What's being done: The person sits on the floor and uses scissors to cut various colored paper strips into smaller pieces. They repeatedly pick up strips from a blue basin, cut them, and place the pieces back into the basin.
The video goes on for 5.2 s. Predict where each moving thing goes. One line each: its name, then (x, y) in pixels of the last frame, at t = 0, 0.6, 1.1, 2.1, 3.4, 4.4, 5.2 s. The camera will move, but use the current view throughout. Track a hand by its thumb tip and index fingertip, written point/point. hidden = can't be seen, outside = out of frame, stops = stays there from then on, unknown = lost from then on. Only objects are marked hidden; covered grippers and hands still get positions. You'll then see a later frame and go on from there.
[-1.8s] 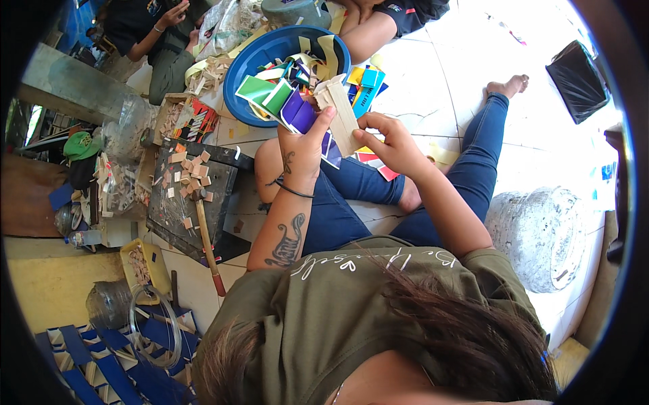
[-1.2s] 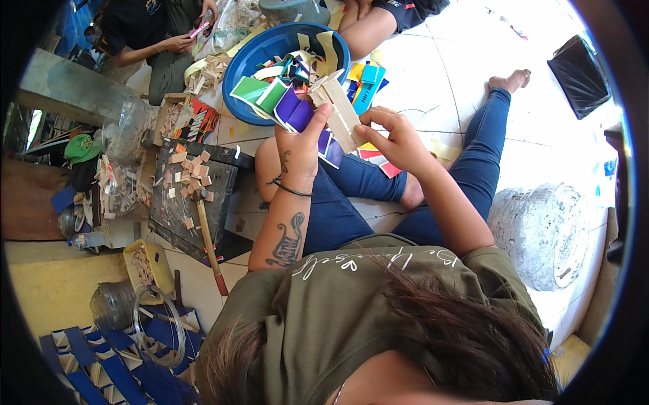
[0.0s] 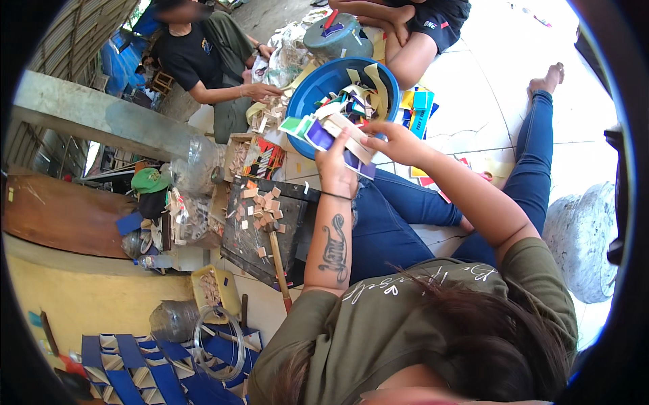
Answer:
stack of purple, green and tan paper strips: (330, 136) (289, 121) (281, 107) (287, 106) (274, 124) (305, 133) (320, 135)
left hand: (349, 131)/(340, 121) (280, 110)/(284, 110) (269, 97)/(272, 98) (280, 94)/(281, 97) (280, 116)/(277, 119) (306, 120)/(314, 119) (311, 125)/(314, 124)
right hand: (368, 144)/(370, 138) (428, 215)/(426, 213) (425, 212)/(422, 209) (426, 211)/(423, 209) (428, 209)/(424, 208) (324, 153)/(321, 116) (404, 243)/(396, 212)

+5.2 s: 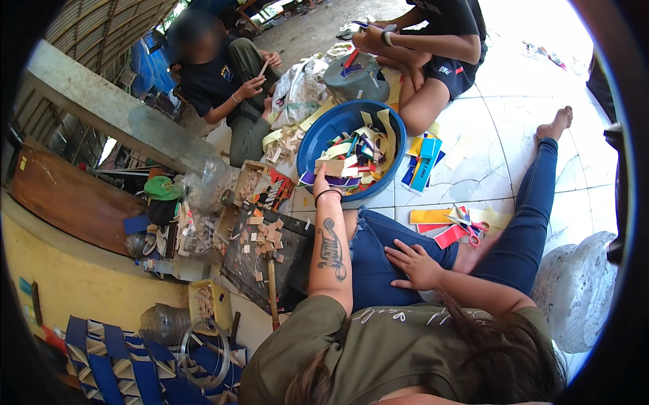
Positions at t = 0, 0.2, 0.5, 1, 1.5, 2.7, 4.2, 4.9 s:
stack of purple, green and tan paper strips: (329, 173) (327, 174) (319, 164) (324, 167) (319, 168) (319, 168) (321, 174) (321, 166)
left hand: (321, 163)/(324, 162) (319, 161)/(322, 161) (306, 151)/(311, 149) (312, 154)/(316, 154) (308, 160)/(312, 160) (307, 159)/(310, 160) (311, 164)/(315, 163) (309, 155)/(314, 157)

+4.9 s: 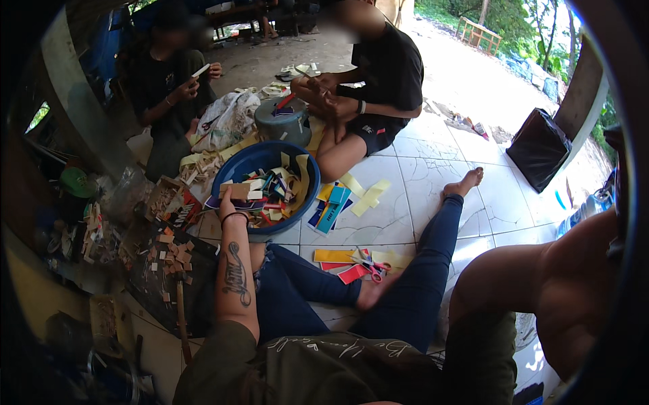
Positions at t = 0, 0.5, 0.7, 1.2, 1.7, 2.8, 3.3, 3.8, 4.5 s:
stack of purple, green and tan paper strips: (235, 196) (240, 171) (242, 177) (243, 178) (243, 182) (246, 182) (251, 186) (240, 196) (361, 266)
left hand: (226, 183)/(230, 187) (234, 161)/(238, 170) (236, 166)/(237, 174) (238, 170)/(241, 179) (239, 174)/(243, 179) (241, 176)/(245, 180) (253, 178)/(253, 185) (237, 184)/(253, 190) (294, 256)/(306, 223)
right hand: (515, 176)/(538, 170) (468, 170)/(488, 160) (450, 170)/(468, 158) (449, 169)/(464, 159) (529, 311)/(563, 312) (394, 394)/(406, 404) (347, 290)/(340, 273) (348, 274)/(346, 263) (358, 263)/(354, 258)

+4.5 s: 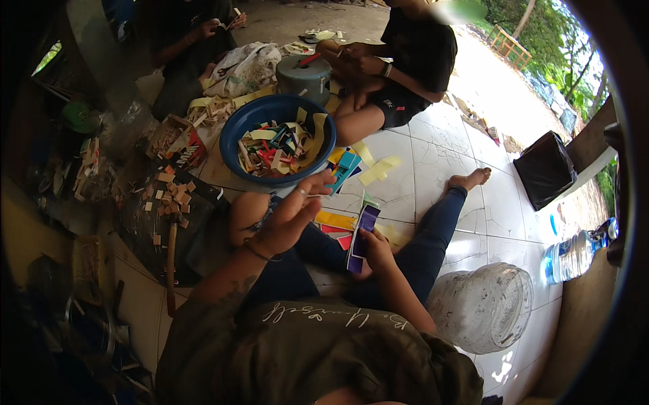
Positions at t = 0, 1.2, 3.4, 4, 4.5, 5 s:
stack of purple, green and tan paper strips: (362, 235) (379, 236) (377, 234) (322, 187) (220, 149) (216, 154)
right hand: (361, 231)/(357, 226) (382, 231)/(379, 228) (378, 231)/(376, 227) (321, 188)/(317, 183) (295, 137)/(295, 133) (277, 137)/(281, 135)

